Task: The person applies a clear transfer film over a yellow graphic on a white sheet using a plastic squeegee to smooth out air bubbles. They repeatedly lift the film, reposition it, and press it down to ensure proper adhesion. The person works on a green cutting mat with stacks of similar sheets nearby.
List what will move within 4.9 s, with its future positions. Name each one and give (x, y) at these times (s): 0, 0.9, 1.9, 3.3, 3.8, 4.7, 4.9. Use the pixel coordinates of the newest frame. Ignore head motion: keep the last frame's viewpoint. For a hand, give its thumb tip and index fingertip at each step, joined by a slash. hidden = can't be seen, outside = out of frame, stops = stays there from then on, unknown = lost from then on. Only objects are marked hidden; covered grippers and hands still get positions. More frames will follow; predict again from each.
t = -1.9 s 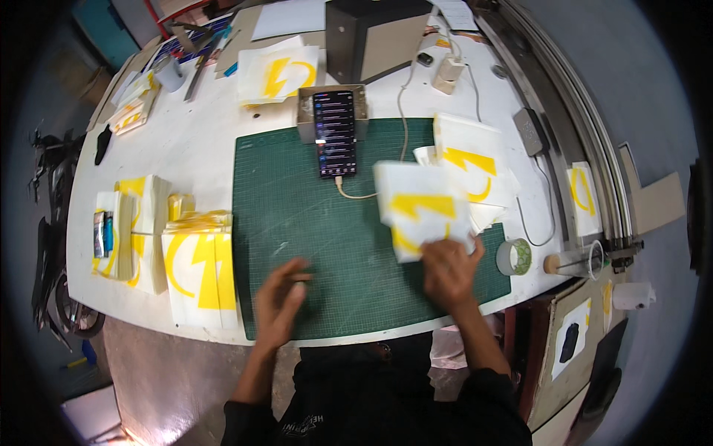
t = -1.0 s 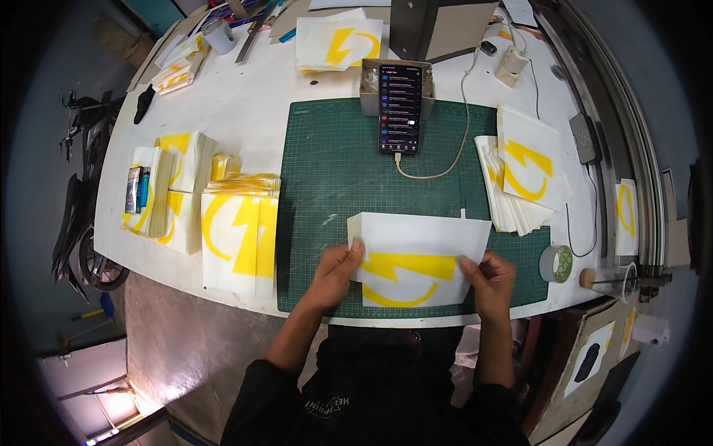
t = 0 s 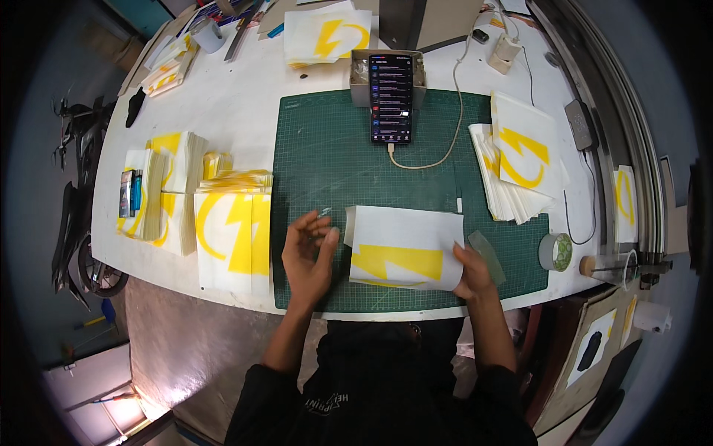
white sheet with yellow lightning logo: (405, 248) (400, 249) (399, 243) (395, 221) (387, 225) stops
left hand: (338, 234)/(322, 211) (356, 208)/(372, 223) (372, 286)/(374, 268) (390, 268)/(395, 252) (383, 272)/(387, 259) (373, 293)/(374, 266) (353, 273)/(359, 248)
right hand: (453, 249)/(425, 235) (471, 257)/(447, 238) (437, 286)/(463, 226) (432, 245)/(451, 219) (423, 269)/(418, 259) (413, 277)/(418, 266) (421, 266)/(423, 259)

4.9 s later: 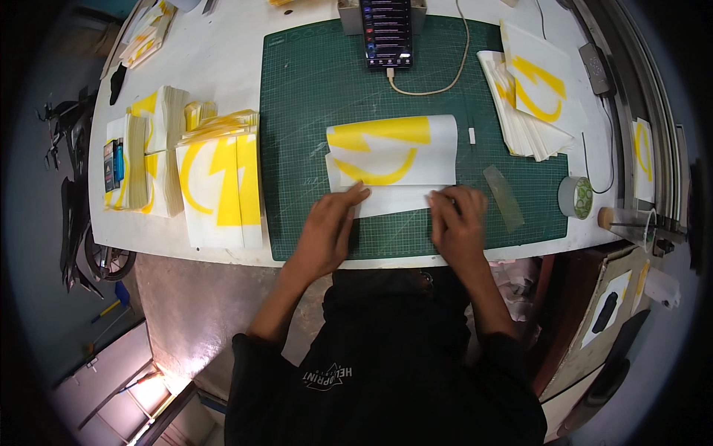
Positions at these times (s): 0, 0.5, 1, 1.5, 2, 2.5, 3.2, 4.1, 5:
white sheet with yellow lightning logo: (392, 165) (372, 145) (396, 155) (405, 172) (403, 166) (399, 165) (399, 158) (401, 178) (395, 187)
left hand: (356, 216)/(360, 186) (355, 204)/(356, 176) (370, 219)/(385, 199) (379, 218)/(386, 176) (383, 217)/(373, 128) (367, 224)/(368, 122) (385, 207)/(381, 140) (365, 199)/(370, 178) (376, 234)/(379, 217)
right hand: (431, 205)/(433, 198) (399, 211)/(414, 197) (416, 227)/(418, 209) (426, 212)/(426, 168) (427, 218)/(428, 131) (414, 214)/(404, 128) (427, 200)/(420, 152) (443, 199)/(434, 187) (426, 233)/(424, 219)

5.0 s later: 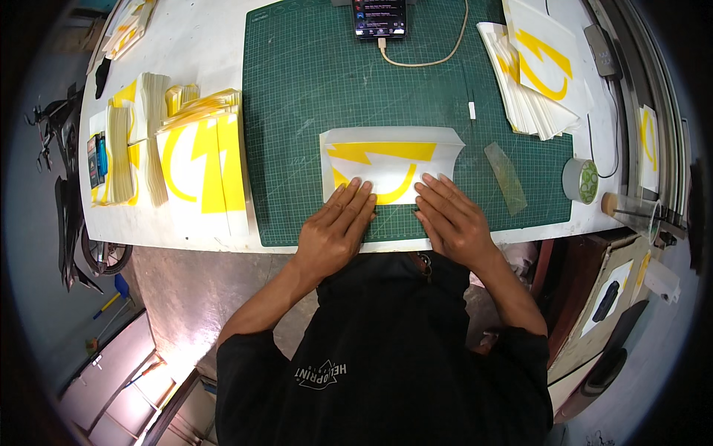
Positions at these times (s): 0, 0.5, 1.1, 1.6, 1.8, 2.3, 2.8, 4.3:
left hand: (370, 216)/(372, 197) (368, 216)/(372, 196) (369, 223)/(368, 199) (404, 233)/(388, 189) (389, 229)/(369, 188) (372, 235)/(343, 192) (423, 247)/(398, 188) (423, 243)/(402, 188)
right hand: (422, 214)/(420, 199) (422, 214)/(419, 198) (423, 214)/(419, 201) (405, 214)/(400, 185) (415, 211)/(409, 184) (443, 204)/(440, 184) (443, 204)/(441, 185) (402, 138)/(405, 136)

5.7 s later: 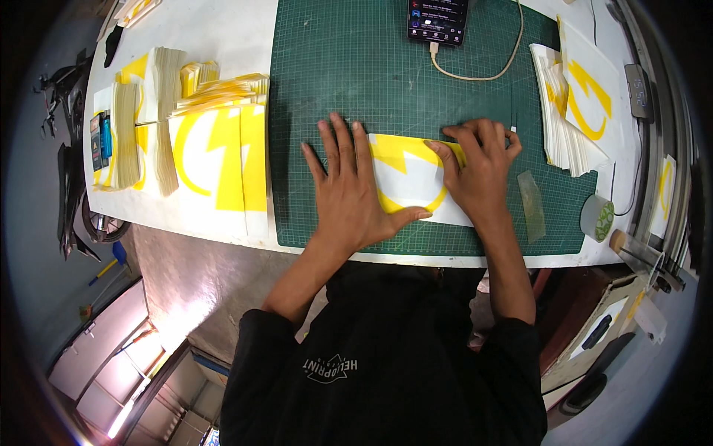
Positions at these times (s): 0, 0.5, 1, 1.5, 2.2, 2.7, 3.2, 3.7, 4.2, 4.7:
white sheet with yellow lightning logo: (413, 178) (418, 180) (429, 181) (442, 172) (441, 174) (437, 176) (444, 189) (447, 183) (442, 171) (442, 165)
translucent plastic squeegee: (531, 205) (531, 205) (531, 205) (529, 207) (489, 188) (500, 128) (476, 148) (462, 218) (434, 248) (435, 219)
left hand: (425, 205)/(364, 126) (416, 205)/(390, 139) (422, 212)/(388, 139) (423, 213)/(400, 157) (425, 221)/(395, 153) (425, 222)/(403, 157) (438, 135)/(449, 124) (440, 177)/(448, 135) (448, 207)/(468, 165) (445, 203)/(463, 164)
right hand: (434, 146)/(447, 135) (407, 183)/(427, 141) (457, 189)/(481, 145) (519, 212)/(539, 207) (489, 200)/(492, 185) (493, 145)/(500, 123) (470, 167)/(471, 143) (461, 236)/(463, 218) (442, 262)/(440, 254) (440, 227)/(435, 210)

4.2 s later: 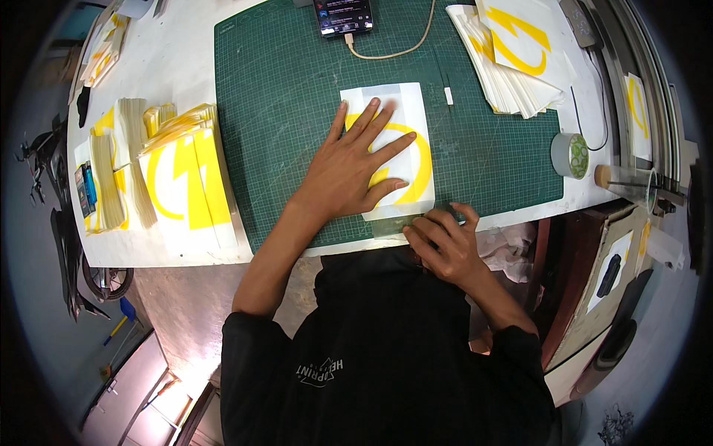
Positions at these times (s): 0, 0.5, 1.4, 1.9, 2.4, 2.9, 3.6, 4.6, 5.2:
white sheet with yellow lightning logo: (390, 151) (389, 145) (370, 148) (368, 156) (382, 186) (282, 200) (186, 197) stops
white sheet with yellow lightning logo: (517, 31) (517, 31) (517, 31) (517, 31) (517, 31) (517, 31) (519, 34) (402, 167) (380, 182)
translucent plastic squeegee: (401, 226) (392, 197) (400, 226) (481, 155) (493, 162) stops
left hand: (404, 183)/(412, 137) (399, 179)/(408, 138) (381, 198)/(383, 135) (369, 180)/(363, 139) (384, 175)/(368, 131) (255, 202)/(236, 183) (354, 222)/(343, 196) (324, 167)/(337, 153) (313, 173)/(296, 148)
right hand: (415, 239)/(409, 231) (402, 204)/(390, 188) (404, 233)/(414, 216) (465, 174)/(486, 150) (444, 178)/(452, 152) (472, 181)/(491, 155) (514, 91)/(518, 63) (473, 175)/(472, 165) (435, 161)/(406, 156)

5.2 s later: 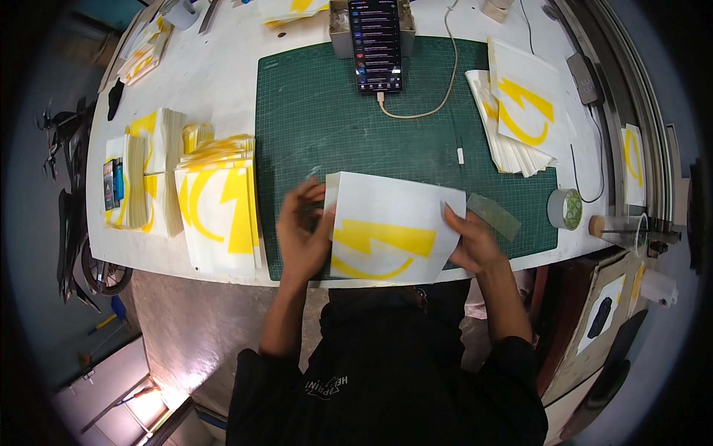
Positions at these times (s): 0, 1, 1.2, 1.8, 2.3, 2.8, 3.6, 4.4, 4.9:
white sheet with yellow lightning logo: (396, 227) (388, 180) (390, 177) (391, 167) (389, 170) (390, 171) (392, 170) (390, 206) (386, 195)
left hand: (337, 214)/(324, 189) (362, 213)/(325, 164) (353, 202)/(317, 164) (386, 224)/(393, 196) (391, 251)/(381, 200) (372, 243)/(366, 197) (335, 210)/(347, 189) (371, 241)/(384, 208) (363, 253)/(359, 157)
right hand: (445, 213)/(419, 206) (430, 203)/(452, 164) (429, 195)/(451, 164) (424, 223)/(425, 202) (416, 241)/(422, 216) (391, 244)/(393, 219) (415, 204)/(417, 180) (413, 236)/(411, 209) (415, 240)/(410, 155)

